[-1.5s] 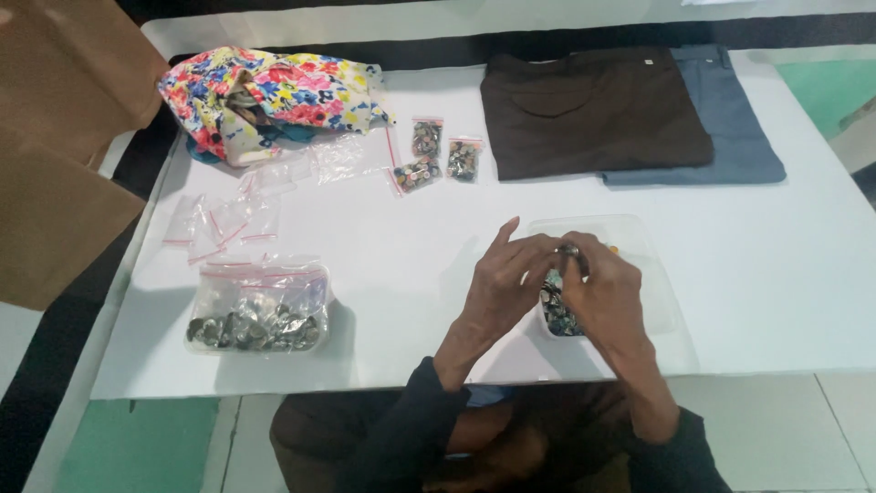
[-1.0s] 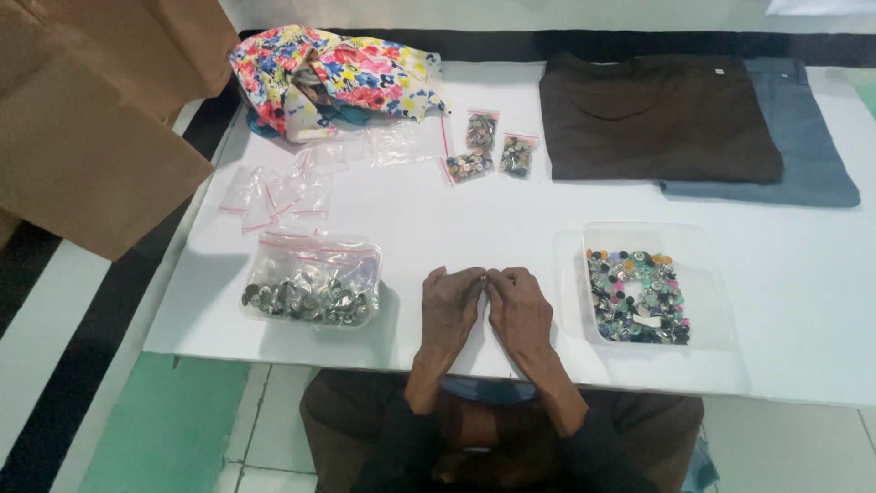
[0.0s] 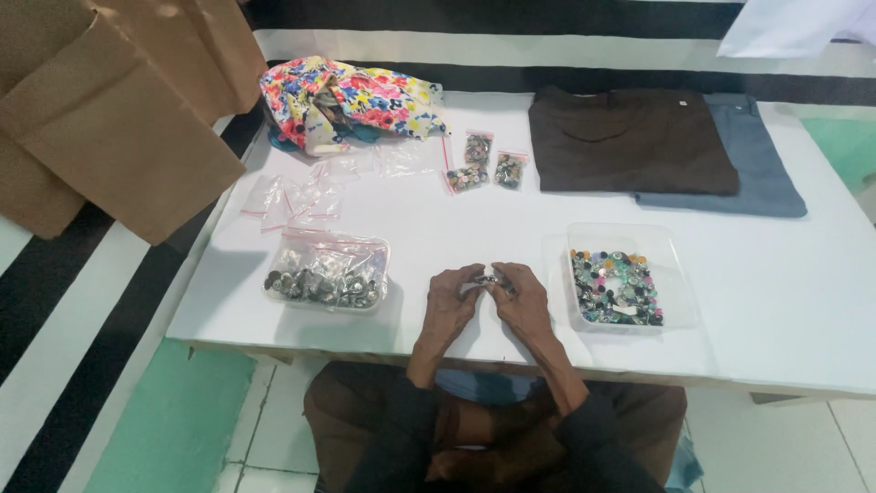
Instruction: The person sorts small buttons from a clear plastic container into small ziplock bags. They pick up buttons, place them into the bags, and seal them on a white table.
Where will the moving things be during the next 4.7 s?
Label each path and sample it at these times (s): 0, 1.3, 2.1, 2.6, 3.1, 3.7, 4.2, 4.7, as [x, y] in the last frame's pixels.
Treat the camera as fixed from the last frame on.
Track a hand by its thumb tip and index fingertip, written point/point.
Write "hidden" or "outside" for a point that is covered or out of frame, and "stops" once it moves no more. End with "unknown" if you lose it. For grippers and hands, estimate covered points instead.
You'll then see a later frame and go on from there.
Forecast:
left hand: [480, 288]/[484, 268] [506, 279]/[503, 251] [595, 259]/[615, 247] [615, 257]/[621, 251] [606, 256]/[612, 250] [595, 254]/[604, 250] [514, 266]/[511, 257] [486, 287]/[482, 279]
right hand: [489, 285]/[492, 265] [521, 277]/[527, 256] [631, 275]/[622, 265] [633, 256]/[621, 259] [622, 278]/[623, 266] [625, 275]/[619, 271] [557, 279]/[557, 271] [495, 288]/[500, 276]

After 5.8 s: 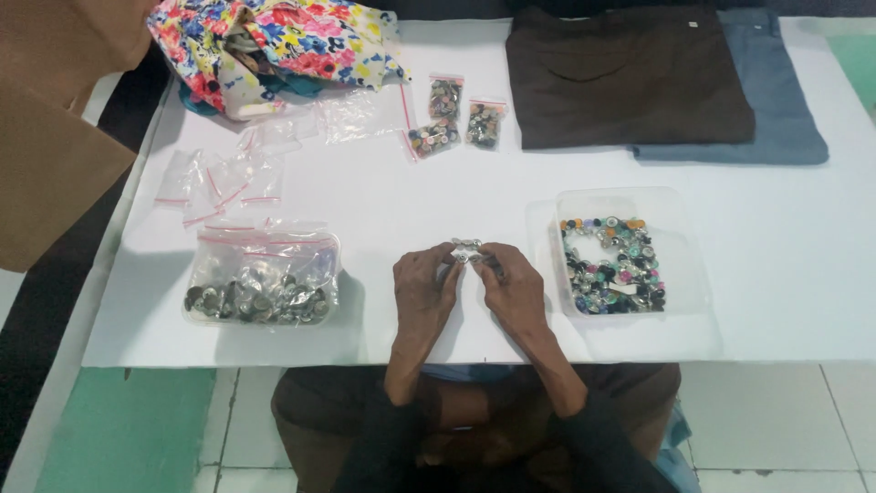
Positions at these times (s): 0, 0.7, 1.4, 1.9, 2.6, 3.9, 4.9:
left hand: [458, 266]/[453, 246] [589, 249]/[610, 238] [601, 242]/[607, 226] [562, 269]/[568, 252] [455, 274]/[452, 233] [454, 269]/[459, 245] [453, 273]/[460, 251]
right hand: [481, 263]/[483, 250] [607, 252]/[603, 243] [620, 234]/[618, 225] [569, 258]/[573, 250] [467, 272]/[482, 245] [468, 267]/[477, 243] [468, 272]/[470, 248]

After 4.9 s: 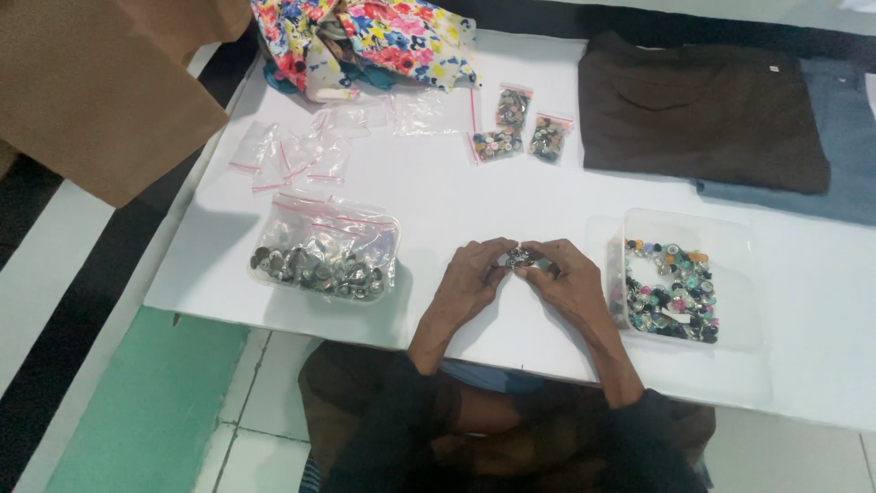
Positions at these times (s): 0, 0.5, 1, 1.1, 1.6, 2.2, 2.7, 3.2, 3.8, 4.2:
small clear ziplock bag with red seal: [326, 160] [326, 160] [326, 160] [326, 160] [365, 166] [396, 163] [494, 201] [523, 252] [521, 267] [532, 301]
small bunch of silver buttons: [517, 257] [535, 260] stops
left hand: [506, 267]/[516, 246] [494, 256]/[491, 229] [472, 204]/[439, 185] [462, 202]/[430, 182] [440, 216]/[415, 201] [449, 218]/[432, 200] [476, 254]/[476, 220] [520, 259]/[517, 255] [555, 297]/[539, 280] [552, 300]/[551, 298]
right hand: [520, 268]/[525, 246] [504, 258]/[529, 236] [418, 175]/[417, 177] [395, 181]/[393, 174] [372, 178]/[364, 175] [398, 152]/[390, 143] [516, 220]/[515, 217] [581, 276]/[569, 265] [566, 290]/[570, 292] [567, 309]/[557, 300]

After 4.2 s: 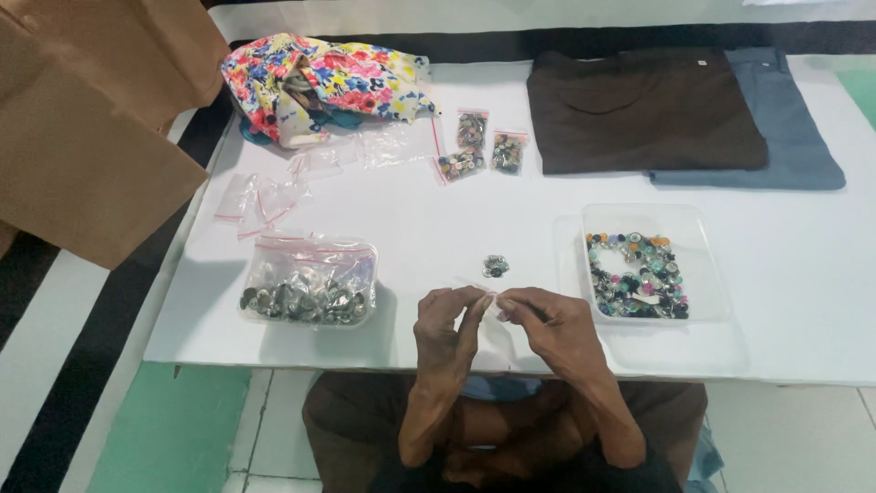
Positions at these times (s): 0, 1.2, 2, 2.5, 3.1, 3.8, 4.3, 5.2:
small clear ziplock bag with red seal: [489, 304] [484, 337] [438, 310] [441, 291] [452, 276] [451, 273] [449, 272] [442, 269]
small bunch of silver buttons: [495, 266] [495, 266] [495, 266] [495, 266] [495, 266] [495, 266] [477, 265] [479, 260]
left hand: [491, 298]/[489, 296] [470, 332]/[491, 334] [433, 312]/[442, 308] [441, 293]/[451, 283] [445, 274]/[452, 269] [448, 271]/[451, 264] [449, 271]/[453, 267] [442, 266]/[445, 265]
right hand: [505, 304]/[496, 297] [531, 343]/[502, 339] [514, 281]/[507, 265] [512, 275]/[507, 267] [506, 273]/[505, 266] [501, 271]/[500, 264] [479, 262]/[475, 252] [501, 263]/[493, 258]

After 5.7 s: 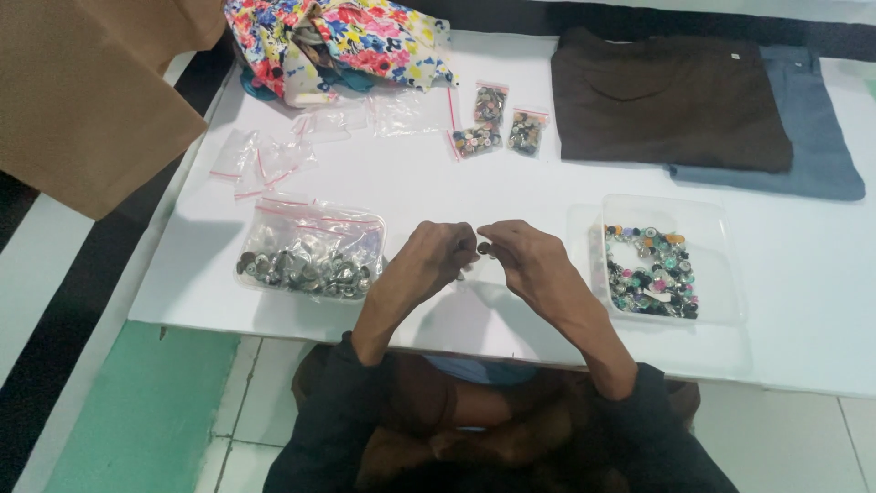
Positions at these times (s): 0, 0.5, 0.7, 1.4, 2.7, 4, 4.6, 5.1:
small clear ziplock bag with red seal: [472, 262] [470, 266] [473, 264] [465, 259] [469, 261] [484, 253] [464, 238] [315, 270]
small bunch of silver buttons: [480, 251] [464, 272] [467, 274] [456, 272] [463, 275] [482, 268] [461, 257] [321, 289]
left hand: [468, 258]/[472, 257] [470, 258]/[474, 255] [472, 256]/[475, 254] [459, 251]/[460, 252] [468, 257]/[466, 255] [475, 258]/[471, 248] [458, 245]/[448, 221] [281, 273]/[306, 243]
right hand: [492, 245]/[479, 234] [496, 245]/[486, 236] [497, 240]/[487, 233] [510, 265]/[505, 260] [477, 263]/[479, 240] [493, 244]/[493, 229] [464, 227]/[465, 214] [321, 277]/[307, 279]

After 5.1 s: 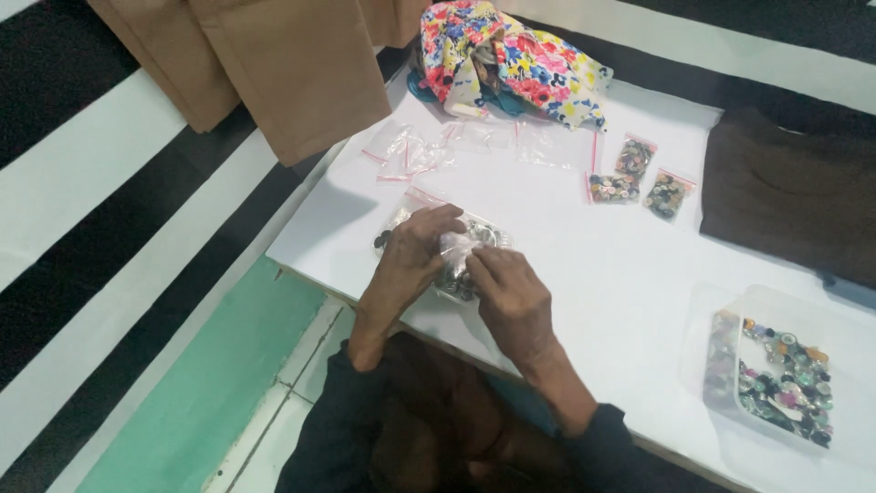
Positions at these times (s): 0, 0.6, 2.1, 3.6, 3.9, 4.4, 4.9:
small clear ziplock bag with red seal: [458, 256] [497, 246] [514, 243] stops
small bunch of silver buttons: [458, 274] [497, 242] [528, 238] stops
small shiny button: hidden hidden hidden hidden [849, 327] outside [701, 292]
left hand: [435, 249]/[468, 230] [485, 235]/[503, 222] [796, 343]/[819, 337] [819, 327]/[835, 314] [816, 318]/[829, 312] [868, 319]/outside [690, 293]/[700, 290]
right hand: [473, 263]/[463, 261] [463, 287]/[471, 272] [824, 353]/[809, 334] [799, 336]/[789, 336] [869, 333]/[842, 315] outside [715, 303]/[698, 293]

